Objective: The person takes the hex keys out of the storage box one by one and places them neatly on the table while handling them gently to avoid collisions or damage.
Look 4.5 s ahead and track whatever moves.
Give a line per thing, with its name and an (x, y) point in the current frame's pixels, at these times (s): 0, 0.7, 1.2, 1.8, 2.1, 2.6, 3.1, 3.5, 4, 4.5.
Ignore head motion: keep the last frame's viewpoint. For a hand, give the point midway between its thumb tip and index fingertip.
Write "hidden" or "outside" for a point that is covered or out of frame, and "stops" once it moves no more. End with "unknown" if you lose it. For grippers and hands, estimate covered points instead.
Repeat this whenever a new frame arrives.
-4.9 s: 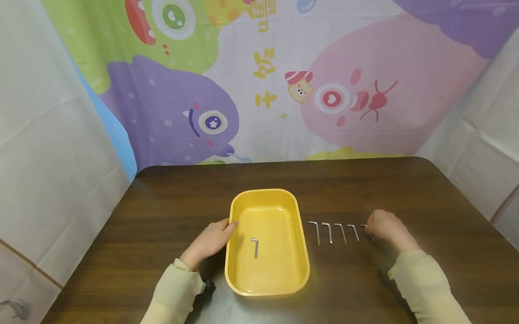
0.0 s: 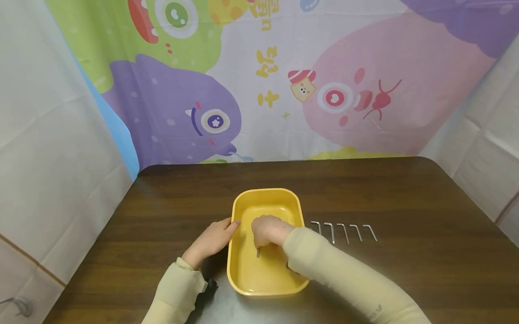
silver L-shaped hex key: (259, 249) (267, 247) (269, 246) (271, 245) (270, 243) (266, 235) (268, 218) (280, 214) (307, 218) (329, 214)
right hand: (257, 239) (258, 236) (258, 233) (257, 233) (259, 231) (261, 225) (266, 213) (276, 205) (299, 208) (322, 207)

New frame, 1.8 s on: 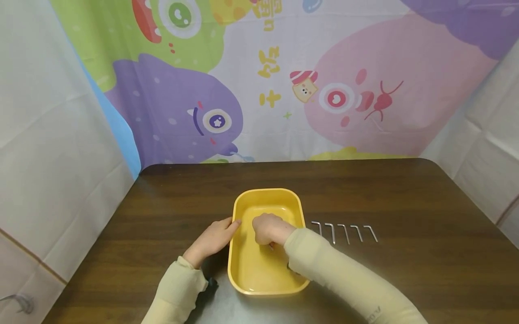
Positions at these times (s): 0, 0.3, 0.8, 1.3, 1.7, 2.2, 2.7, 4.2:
silver L-shaped hex key: (272, 245) (271, 243) (267, 234) (270, 218) (281, 213) (308, 218) (330, 214) (382, 231)
right hand: (258, 233) (260, 231) (262, 225) (267, 213) (277, 205) (300, 208) (323, 207) (372, 222)

